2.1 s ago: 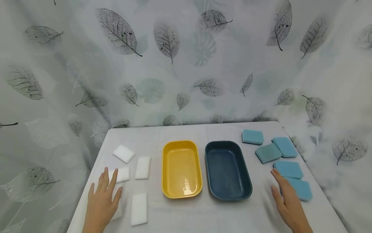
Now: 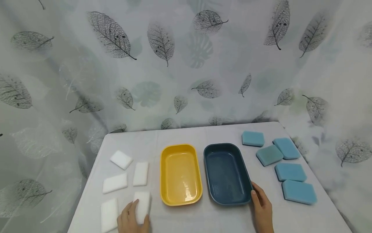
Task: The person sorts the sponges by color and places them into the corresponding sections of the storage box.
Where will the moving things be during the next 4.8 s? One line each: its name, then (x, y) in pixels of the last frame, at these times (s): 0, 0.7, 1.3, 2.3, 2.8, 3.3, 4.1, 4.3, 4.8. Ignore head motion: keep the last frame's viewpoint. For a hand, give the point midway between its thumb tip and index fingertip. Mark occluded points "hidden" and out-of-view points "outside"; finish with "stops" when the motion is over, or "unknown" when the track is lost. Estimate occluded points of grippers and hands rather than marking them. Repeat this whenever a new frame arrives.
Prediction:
white rectangular sponge: (142, 206) (160, 192) (183, 184) (209, 180) (223, 182) (231, 187) (232, 192) stops
left hand: (143, 210) (161, 198) (185, 193) (209, 190) (221, 189) (229, 193) (229, 198) (229, 198) (230, 190)

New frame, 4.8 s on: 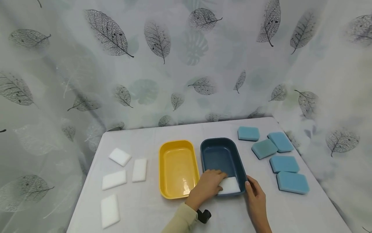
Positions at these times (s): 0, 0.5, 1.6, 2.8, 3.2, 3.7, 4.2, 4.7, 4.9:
left hand: (226, 183) (227, 183) (201, 162) (142, 165) (138, 174) (138, 176) (141, 176) (137, 174) (136, 172)

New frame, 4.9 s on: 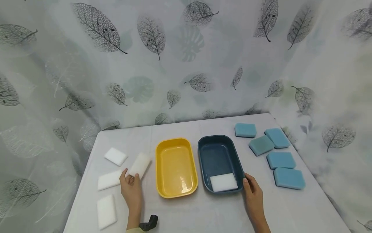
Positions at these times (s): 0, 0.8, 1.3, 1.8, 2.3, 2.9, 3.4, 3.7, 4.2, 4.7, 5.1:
white rectangular sponge: (139, 166) (148, 157) (162, 149) (176, 148) (194, 151) (211, 152) (222, 157) (221, 165) (222, 166) (222, 160) (220, 167)
left hand: (132, 172) (140, 161) (153, 153) (168, 152) (184, 150) (201, 150) (212, 155) (216, 159) (218, 160) (217, 155) (217, 160)

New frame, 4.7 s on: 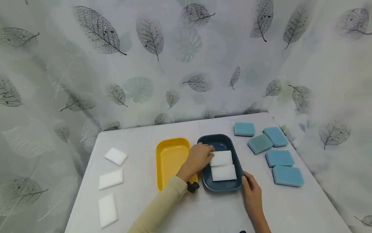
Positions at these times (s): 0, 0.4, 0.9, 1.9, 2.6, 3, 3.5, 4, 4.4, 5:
white rectangular sponge: (224, 173) (224, 173) (220, 180) stops
white rectangular sponge: (221, 159) (219, 165) stops
left hand: (216, 154) (215, 159) (219, 170) (222, 172) (211, 157) (188, 148) (158, 149) (131, 154) (120, 156) (120, 160)

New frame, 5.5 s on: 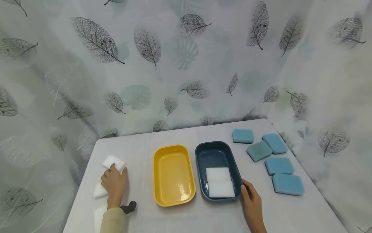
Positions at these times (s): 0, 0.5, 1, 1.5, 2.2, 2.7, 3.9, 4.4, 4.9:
white rectangular sponge: (114, 163) (117, 160) (119, 159) (123, 156) (135, 147) (147, 142) (195, 145) (208, 150) (217, 155)
left hand: (119, 168) (122, 166) (123, 165) (125, 161) (136, 155) (148, 150) (189, 151) (203, 154) (211, 158)

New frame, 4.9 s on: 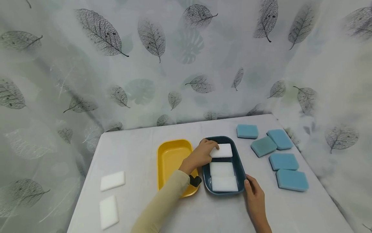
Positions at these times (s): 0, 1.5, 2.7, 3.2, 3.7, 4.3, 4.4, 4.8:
white rectangular sponge: (221, 151) (220, 159) stops
left hand: (215, 153) (228, 171) (205, 166) (169, 167) (137, 172) (116, 178) (114, 179) (115, 182)

